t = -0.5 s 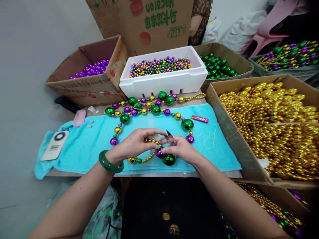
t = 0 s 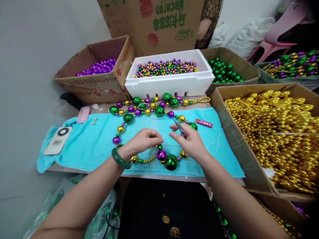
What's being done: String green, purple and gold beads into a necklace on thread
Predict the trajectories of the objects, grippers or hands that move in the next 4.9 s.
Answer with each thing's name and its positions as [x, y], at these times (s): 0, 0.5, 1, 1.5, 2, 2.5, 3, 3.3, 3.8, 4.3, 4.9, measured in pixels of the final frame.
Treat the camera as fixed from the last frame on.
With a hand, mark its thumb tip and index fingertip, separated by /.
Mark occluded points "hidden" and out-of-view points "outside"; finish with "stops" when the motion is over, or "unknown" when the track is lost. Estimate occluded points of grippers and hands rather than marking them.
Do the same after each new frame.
pink thread snips: [179, 127] [168, 147] [171, 150] [178, 137] [219, 152] [217, 156] stops
pink lighter: [204, 123] [204, 123] [204, 123] [204, 123] [204, 123] [201, 122] [189, 139] [175, 137] [170, 134] [169, 136] [168, 137]
left hand: [165, 141]/[162, 145] [166, 138]/[163, 141] [167, 138]/[165, 141] [170, 141]/[169, 146] [166, 150]/[170, 143] [165, 143]/[168, 137] [163, 141]/[166, 133] [163, 142]/[167, 130] [163, 142]/[166, 127] stops
right hand: [171, 135]/[170, 131] [169, 147]/[165, 147] [168, 146]/[165, 148] [171, 142]/[171, 138] [220, 151]/[216, 145] [204, 124]/[203, 122] [193, 137]/[189, 133] [179, 138]/[175, 140] [171, 138]/[171, 136] [169, 131]/[169, 141] [167, 133]/[169, 143]

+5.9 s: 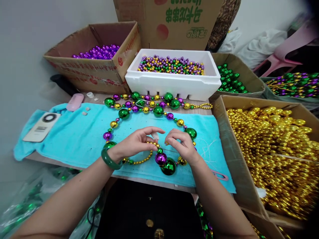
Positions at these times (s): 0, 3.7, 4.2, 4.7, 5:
pink lighter: [167, 143] [210, 141] stops
left hand: [159, 150]/[165, 133] outside [184, 210]/[184, 206] [178, 161]/[179, 161] [178, 160]/[179, 159]
right hand: [166, 138]/[165, 146] outside [205, 153]/[199, 152] [216, 162]/[212, 161] [213, 164]/[211, 163]

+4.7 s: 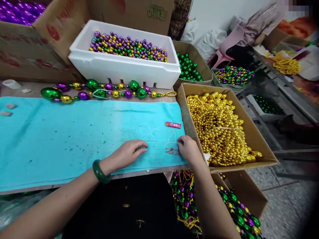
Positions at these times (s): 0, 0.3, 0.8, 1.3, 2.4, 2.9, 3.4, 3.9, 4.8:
long beading needle: [140, 141] [140, 141] [140, 141] [140, 141] [132, 139] [145, 128] [142, 126] [138, 124] [124, 123]
white thread: [148, 131] [148, 131] [148, 131] [148, 131] [144, 127] [149, 122] [150, 127] [146, 123] [123, 123]
left hand: [147, 149]/[149, 148] [147, 148]/[149, 147] [147, 147]/[148, 147] [143, 142]/[145, 142] [151, 145]/[151, 146] [144, 134]/[147, 134] [145, 147]/[146, 148] [137, 132]/[141, 129] [129, 127]/[132, 125]
right hand: [180, 142]/[177, 142] [178, 144]/[176, 144] [186, 145]/[185, 146] [184, 151]/[183, 155] [151, 128]/[147, 130] [152, 116]/[151, 117] [153, 121]/[155, 123] [152, 123]/[154, 125] [130, 123]/[133, 126]

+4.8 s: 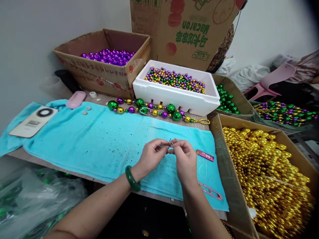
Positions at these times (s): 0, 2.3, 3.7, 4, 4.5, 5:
long beading needle: [169, 143] [166, 152] [169, 151] [170, 147] [177, 135] [163, 127]
white thread: [172, 145] [191, 167] [171, 142] [170, 143] [180, 130] [212, 131]
left hand: [169, 147]/[171, 145] [169, 143]/[167, 141] [172, 148]/[173, 146] [170, 147]/[173, 146] [167, 137]/[177, 135] [162, 125]/[167, 124]
right hand: [173, 145]/[175, 148] [187, 167]/[188, 178] [172, 143]/[172, 145] [174, 141]/[172, 142] [183, 128]/[181, 132] outside

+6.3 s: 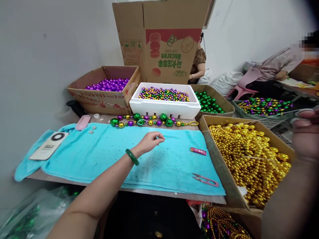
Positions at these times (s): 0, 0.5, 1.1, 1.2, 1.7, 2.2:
long beading needle: [160, 139] [156, 134] [166, 131] [167, 131] hidden hidden
white thread: [224, 133] [193, 140] [168, 133] [169, 134] [174, 148] [174, 148]
left hand: [164, 140]/[163, 141] [157, 135]/[157, 136] [163, 130]/[164, 131] [164, 131]/[165, 131] [168, 140]/[173, 141] [177, 133]/[176, 132]

